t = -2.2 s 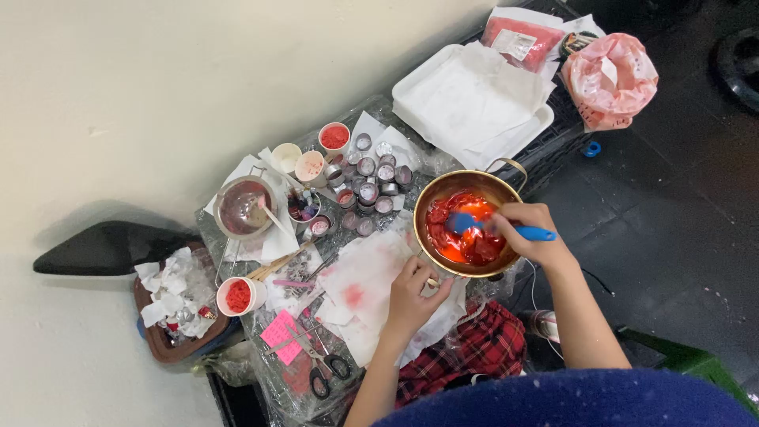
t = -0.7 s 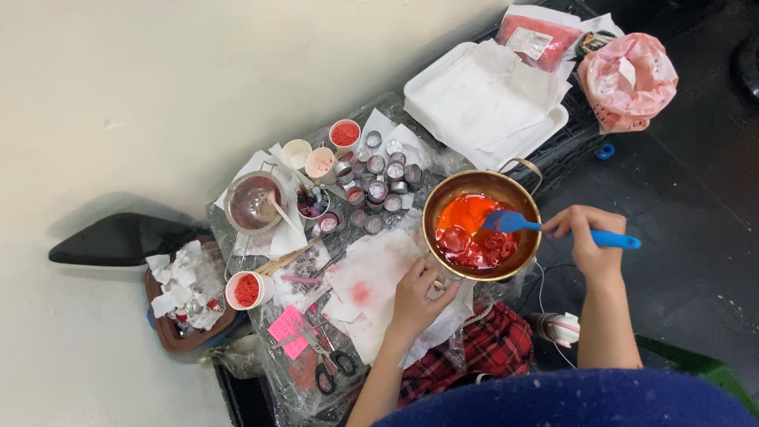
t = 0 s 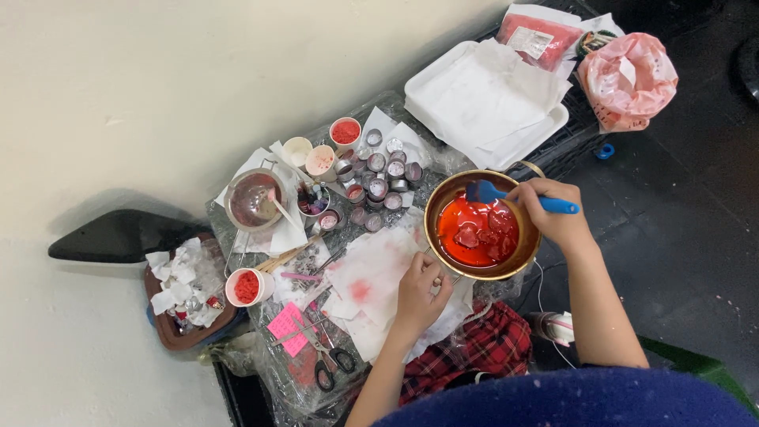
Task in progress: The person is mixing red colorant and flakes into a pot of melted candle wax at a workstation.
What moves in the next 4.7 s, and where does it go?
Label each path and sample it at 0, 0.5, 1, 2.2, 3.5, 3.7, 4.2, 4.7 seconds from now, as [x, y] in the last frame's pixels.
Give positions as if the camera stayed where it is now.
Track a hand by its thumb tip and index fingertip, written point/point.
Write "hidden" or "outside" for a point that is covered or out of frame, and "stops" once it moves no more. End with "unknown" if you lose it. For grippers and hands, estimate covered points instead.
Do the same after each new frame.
blue silicone spatula: [522, 198] [515, 184] [484, 202] [560, 258] [528, 249] [544, 255] [524, 244] [541, 240]
right hand: [522, 187]/[513, 193] [511, 184]/[514, 177] [478, 207]/[477, 199] [553, 237]/[548, 250] [529, 235]/[520, 243] [545, 234]/[536, 251] [521, 235]/[517, 241] [541, 220]/[533, 235]

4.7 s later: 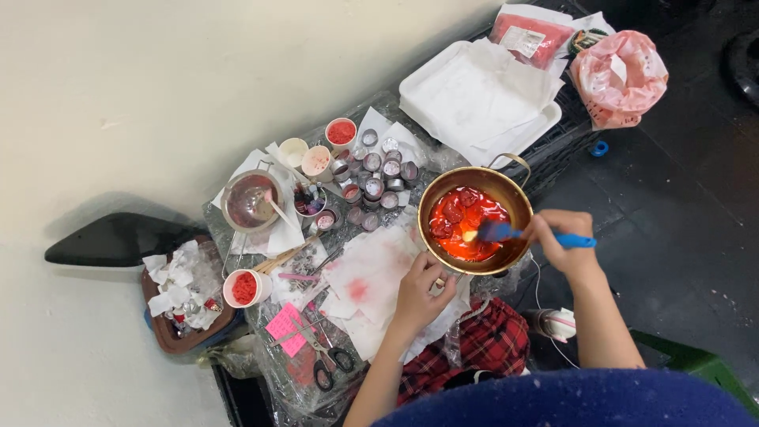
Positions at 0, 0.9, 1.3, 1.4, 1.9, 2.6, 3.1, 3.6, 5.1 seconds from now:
blue silicone spatula: [536, 236] [528, 234] [543, 231] [526, 227] [534, 238] [533, 251] [533, 253] [534, 248] [259, 236]
left hand: [453, 279]/[443, 281] [453, 281]/[444, 283] [450, 279]/[441, 279] [448, 278]/[442, 267] [428, 265]/[409, 244] [413, 250]/[397, 221] [413, 258]/[394, 230] [397, 269]/[379, 246] [300, 288]/[292, 275]
right hand: [536, 216]/[528, 232] [526, 220]/[522, 233] [543, 214]/[534, 224] [524, 219]/[516, 222] [538, 227]/[530, 234] [532, 256]/[533, 256] [526, 259]/[529, 258] [536, 251]/[536, 251] [304, 243]/[290, 223]

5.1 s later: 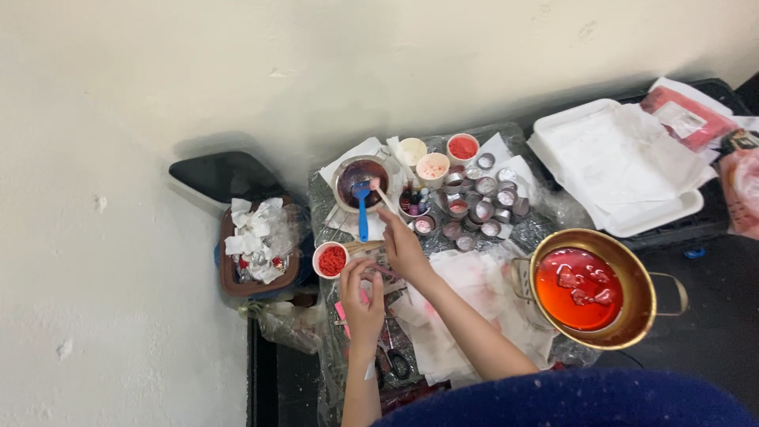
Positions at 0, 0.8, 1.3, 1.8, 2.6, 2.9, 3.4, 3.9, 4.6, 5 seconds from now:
zip bag of red flakes: [688, 117] [688, 117] [681, 126] [677, 114] [587, 175] [483, 254] [413, 254] [410, 257] [404, 281] [383, 291]
left hand: [378, 275]/[374, 260] [574, 214]/[581, 189] [601, 217]/[603, 185] [588, 228]/[600, 187] [540, 160]/[538, 151] [446, 251]/[446, 233] [381, 273]/[360, 257] [379, 275]/[371, 264] [340, 291]/[350, 278] [318, 310]/[330, 293]
right hand: [387, 233]/[382, 210] [688, 212]/[692, 187] [614, 141]/[650, 114] [670, 113]/[694, 101] [632, 146]/[573, 160] [510, 224]/[474, 236] [490, 263]/[477, 219] [467, 270]/[468, 247] [463, 283]/[463, 285] [438, 209]/[427, 183]

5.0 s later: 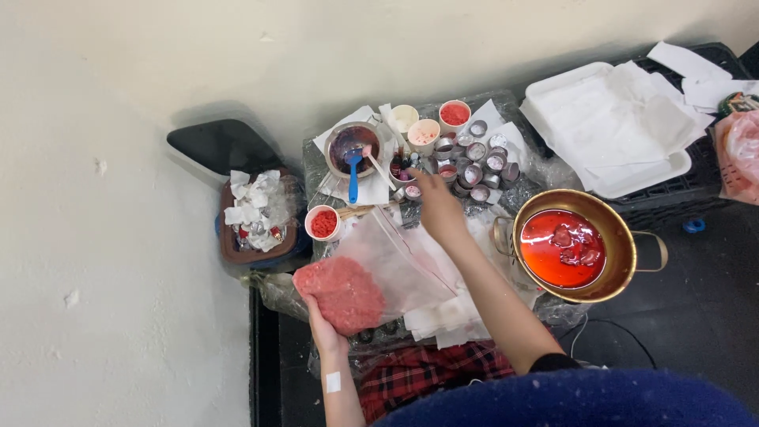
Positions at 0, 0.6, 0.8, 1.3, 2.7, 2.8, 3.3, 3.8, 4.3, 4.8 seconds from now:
zip bag of red flakes: [370, 279] [376, 271] [375, 264] [386, 258] [443, 253] [443, 250] [429, 263] [411, 252] [406, 240] [405, 239]
long white spoon with pink tip: [379, 168] [400, 160] [451, 190] [504, 228] [539, 260] [533, 260] [502, 257] [509, 258] [600, 260] [635, 257]
left hand: [304, 297]/[319, 281] [312, 287]/[326, 273] [316, 277]/[330, 266] [325, 268]/[338, 256] [367, 250]/[377, 233] [385, 267]/[384, 236] [393, 271]/[371, 236] [358, 266]/[353, 241] [358, 253]/[347, 237] [358, 251]/[348, 236]
right hand: [424, 195]/[412, 168] [419, 171]/[420, 162] [488, 204]/[489, 198] [553, 239]/[547, 236] [600, 263]/[583, 262] [593, 265]/[575, 263] [555, 267]/[544, 265] [570, 256]/[557, 255] [673, 275]/[653, 273] [681, 288]/[675, 283]

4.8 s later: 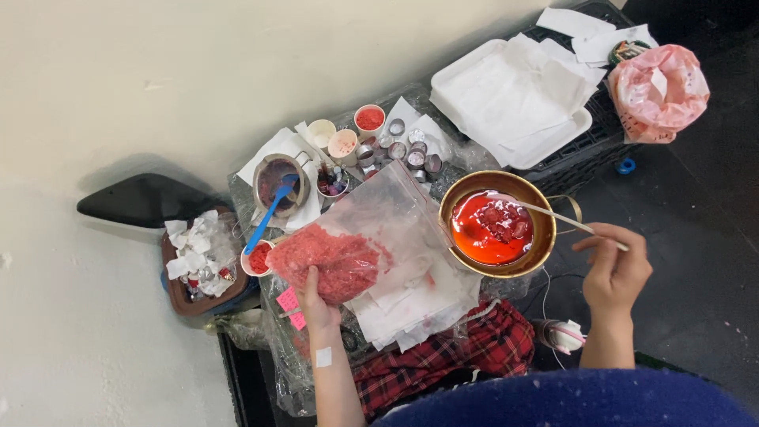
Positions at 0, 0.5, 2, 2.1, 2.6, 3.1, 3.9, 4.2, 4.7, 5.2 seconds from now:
zip bag of red flakes: [358, 244] [370, 246] [375, 255] [375, 255] [365, 249] [365, 239] [360, 242] [370, 249] [371, 257] [370, 260]
long white spoon with pink tip: [556, 217] [503, 233] [417, 257] [425, 254] [466, 241] [551, 231] [544, 221] [447, 239] [439, 243] [421, 248]
left hand: [313, 269]/[302, 255] [323, 270]/[318, 253] [315, 274]/[324, 258] [313, 275]/[322, 258] [293, 274]/[306, 254] [294, 266]/[308, 247] [289, 269]/[303, 249] [296, 270]/[309, 250] [296, 283]/[309, 259] [335, 277]/[313, 258]
right hand: [607, 234]/[602, 230] [572, 231]/[561, 229] [467, 231]/[456, 234] [475, 231]/[464, 235] [528, 224]/[514, 228] [630, 229]/[609, 238] [619, 233]/[601, 232] [524, 249]/[512, 240] [498, 237]/[486, 237] [476, 242]/[464, 243]

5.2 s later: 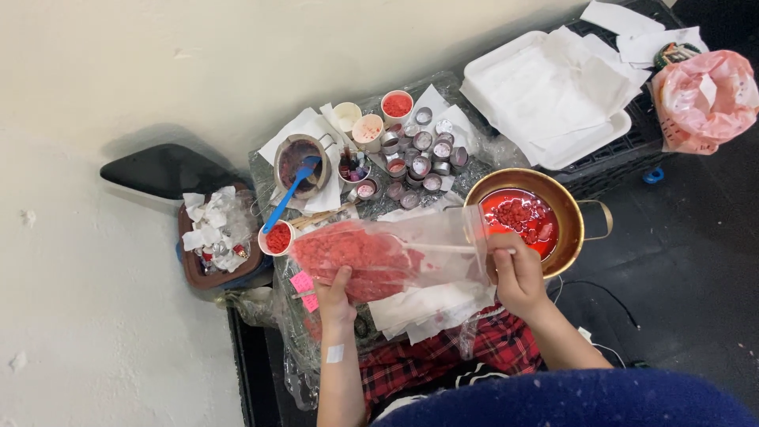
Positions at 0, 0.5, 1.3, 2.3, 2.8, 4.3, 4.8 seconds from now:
zip bag of red flakes: [385, 254] [377, 254] [373, 257] [378, 246] [376, 243] [391, 233] [391, 234]
long white spoon with pink tip: [441, 248] [431, 250] [426, 243] [443, 224] [460, 222] [591, 224] [620, 228]
left hand: [349, 268]/[329, 247] [335, 268]/[323, 248] [362, 263]/[344, 244] [345, 269]/[327, 250] [344, 269]/[326, 252] [351, 250]/[341, 235] [352, 251]/[339, 235]
right hand: [500, 246]/[487, 246] [486, 251]/[474, 252] [490, 237]/[475, 237] [494, 204]/[484, 209] [525, 211]/[511, 214] [648, 244]/[637, 239] [695, 251]/[677, 249]

